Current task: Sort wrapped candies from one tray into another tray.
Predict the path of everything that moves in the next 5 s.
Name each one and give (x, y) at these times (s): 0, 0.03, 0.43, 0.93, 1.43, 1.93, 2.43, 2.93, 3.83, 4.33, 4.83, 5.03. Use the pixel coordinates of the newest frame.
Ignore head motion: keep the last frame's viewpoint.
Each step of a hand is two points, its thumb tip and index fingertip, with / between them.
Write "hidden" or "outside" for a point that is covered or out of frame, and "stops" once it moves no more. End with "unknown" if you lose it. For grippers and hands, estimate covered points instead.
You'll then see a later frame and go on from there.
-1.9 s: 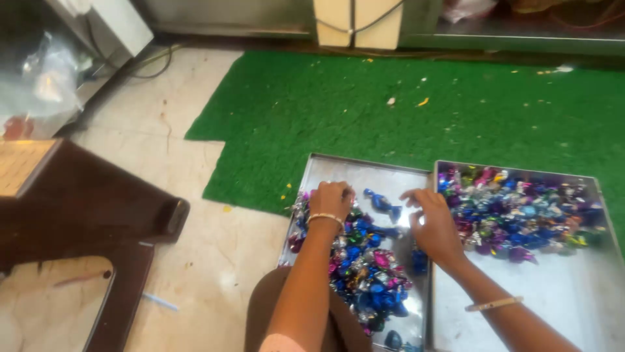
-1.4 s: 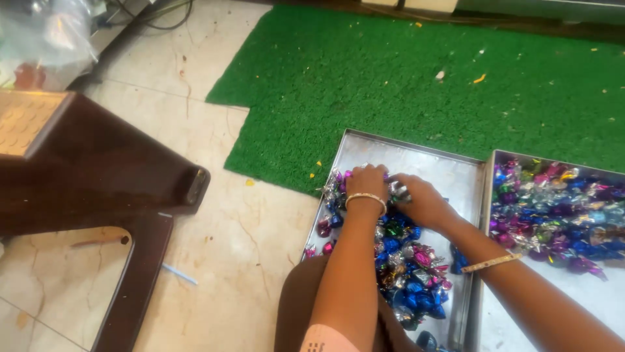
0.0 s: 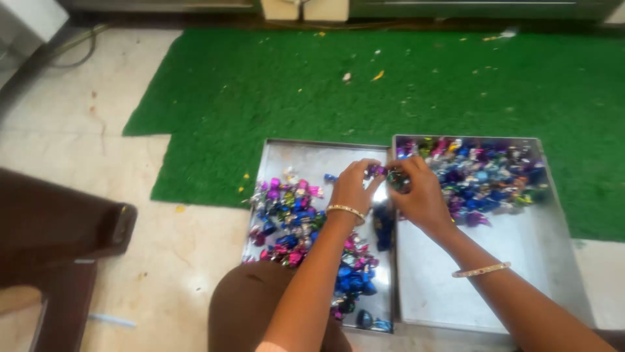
magenta foil candy: (375, 171) (383, 173) (477, 201) (510, 229) (495, 234) (493, 223) (493, 221) (485, 217) stops
dark green foil candy: (396, 179) (405, 180) (503, 203) (537, 229) (526, 235) (527, 225) (526, 222) (531, 222) hidden hidden hidden hidden
pink foil candy: (304, 186) (304, 186) (304, 186) (304, 186) (304, 186) (304, 186) (304, 186) (304, 186) (304, 186) (304, 186) (312, 183) (313, 176)
left hand: (383, 177)/(376, 167) (390, 178)/(384, 167) (482, 209)/(484, 193) (512, 235)/(520, 224) (495, 233)/(499, 227) (503, 235)/(496, 211) (494, 226)/(490, 205) (497, 234)/(474, 191) (271, 184)/(277, 159) (285, 173)/(287, 168) (293, 173)/(294, 174) (299, 169)/(296, 167)
right hand: (388, 186)/(389, 168) (395, 187)/(397, 169) (491, 211)/(501, 194) (525, 236)/(535, 224) (515, 244)/(521, 231) (517, 232)/(523, 219) (516, 232)/(524, 216) (513, 220)/(537, 211) (316, 200)/(318, 186) (309, 190)/(304, 173) (305, 189)/(305, 180) (303, 177)/(305, 174)

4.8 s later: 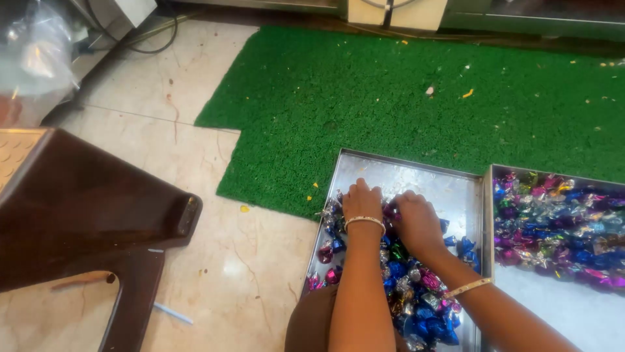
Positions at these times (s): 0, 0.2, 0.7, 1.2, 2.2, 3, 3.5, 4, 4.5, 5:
pink foil candy: (392, 209) (396, 204) (424, 210) (472, 241) outside outside outside outside stops
purple and silver foil candy: hidden hidden (412, 210) (480, 250) outside outside outside outside outside hidden
left hand: (373, 197)/(373, 197) (382, 194)/(377, 190) (414, 196)/(413, 189) (479, 257)/(506, 219) outside outside outside outside outside (551, 264)/(554, 255)
right hand: (392, 219)/(393, 209) (396, 208)/(396, 203) (439, 211)/(427, 181) (489, 247)/(496, 227) outside outside outside outside outside (592, 278)/(582, 261)

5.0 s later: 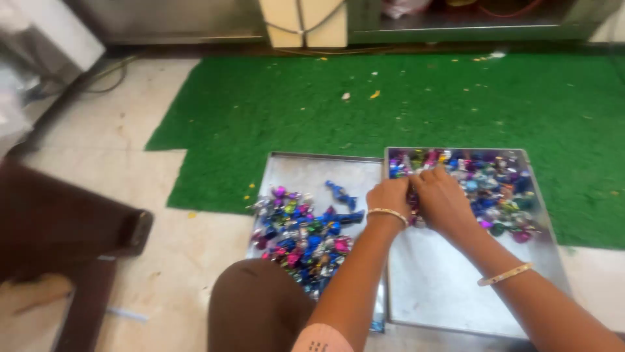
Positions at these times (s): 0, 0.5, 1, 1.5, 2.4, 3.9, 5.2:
bunch of purple and silver candies: (285, 197) (285, 197) (285, 197) (299, 191) (361, 204) (411, 225) (396, 212)
left hand: (405, 195)/(407, 189) (274, 187)/(272, 177) (285, 181)/(285, 179) (294, 182)/(296, 178) (365, 209)/(353, 195) (396, 236)/(403, 216) (291, 200)/(290, 185)
right hand: (423, 196)/(415, 185) (317, 207)/(307, 191) (308, 200)/(294, 185) (304, 198)/(300, 188) (364, 214)/(369, 199) (411, 237)/(414, 221) (296, 200)/(286, 177)

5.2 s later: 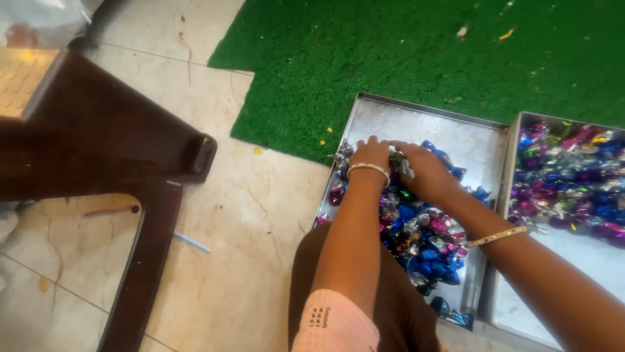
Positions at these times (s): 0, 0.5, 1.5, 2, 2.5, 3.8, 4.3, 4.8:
lime green foil candy: (395, 156) (403, 164) (444, 162) (507, 177) (588, 222) (591, 276) (607, 287) (588, 268)
dark purple foil candy: hidden hidden hidden (411, 180) (520, 202) (623, 267) outside outside
left hand: (381, 167)/(382, 147) (385, 154)/(387, 147) (404, 179)/(412, 167) (404, 170)/(403, 173) (513, 196)/(518, 193) (587, 247)/(584, 237) (592, 277)/(587, 267) (543, 257)/(544, 252)
right hand: (398, 173)/(390, 141) (404, 175)/(398, 159) (437, 171)/(442, 160) (500, 186)/(508, 173) (578, 234)/(593, 218) (602, 274)/(610, 259) outside (618, 287)/outside

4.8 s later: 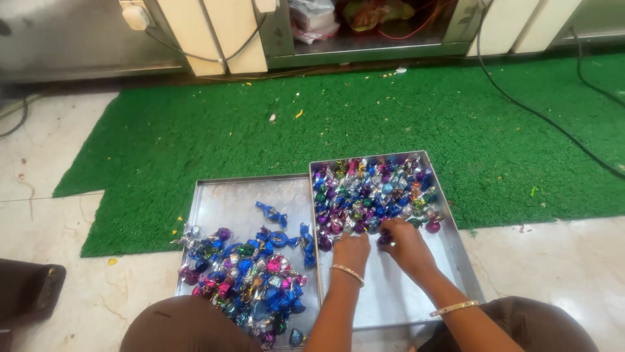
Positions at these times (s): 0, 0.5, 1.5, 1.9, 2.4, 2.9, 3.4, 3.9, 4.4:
lime green foil candy: (367, 243) (353, 236) (359, 229) (359, 233) (358, 237) (358, 242) hidden hidden hidden
dark purple foil candy: (385, 238) (368, 237) (373, 246) (374, 241) stops
left hand: (358, 249)/(359, 246) (357, 238)/(346, 232) (364, 231)/(371, 219) (375, 256)/(373, 238) (358, 238)/(361, 231) (348, 239)/(358, 235) (351, 242)/(356, 240) (352, 236)/(357, 232) (357, 246)/(354, 230)
right hand: (381, 248)/(379, 233) (365, 247)/(362, 232) (387, 239)/(388, 233) (394, 240)/(396, 234) (386, 244)/(388, 233) (381, 245)/(389, 230) (375, 247)/(390, 235) (375, 245)/(391, 234) (374, 237)/(387, 224)

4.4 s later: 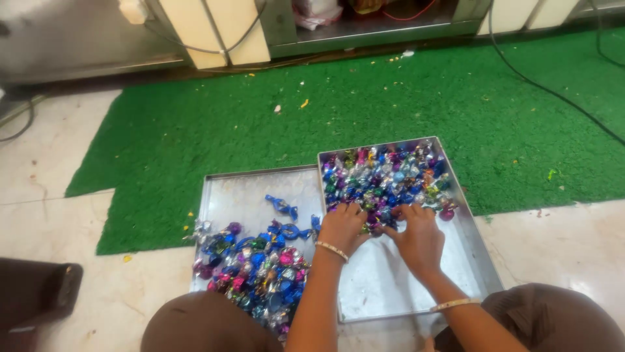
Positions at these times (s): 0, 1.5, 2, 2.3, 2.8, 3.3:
shallow steel tray: (260, 252) (260, 252) (258, 223) (247, 199) stops
long blue foil candy: (282, 206) (271, 197) (266, 169) (257, 150) (252, 150) (252, 150)
left hand: (365, 237)/(361, 221) (230, 218)/(206, 211) (228, 200)/(209, 187) (237, 185)/(202, 170) (249, 216)/(235, 182) (233, 193)/(232, 183)
right hand: (382, 228)/(395, 214) (265, 274)/(259, 226) (264, 236)/(262, 199) (257, 211)/(250, 174) (251, 208)/(247, 168) (237, 205)/(219, 174)

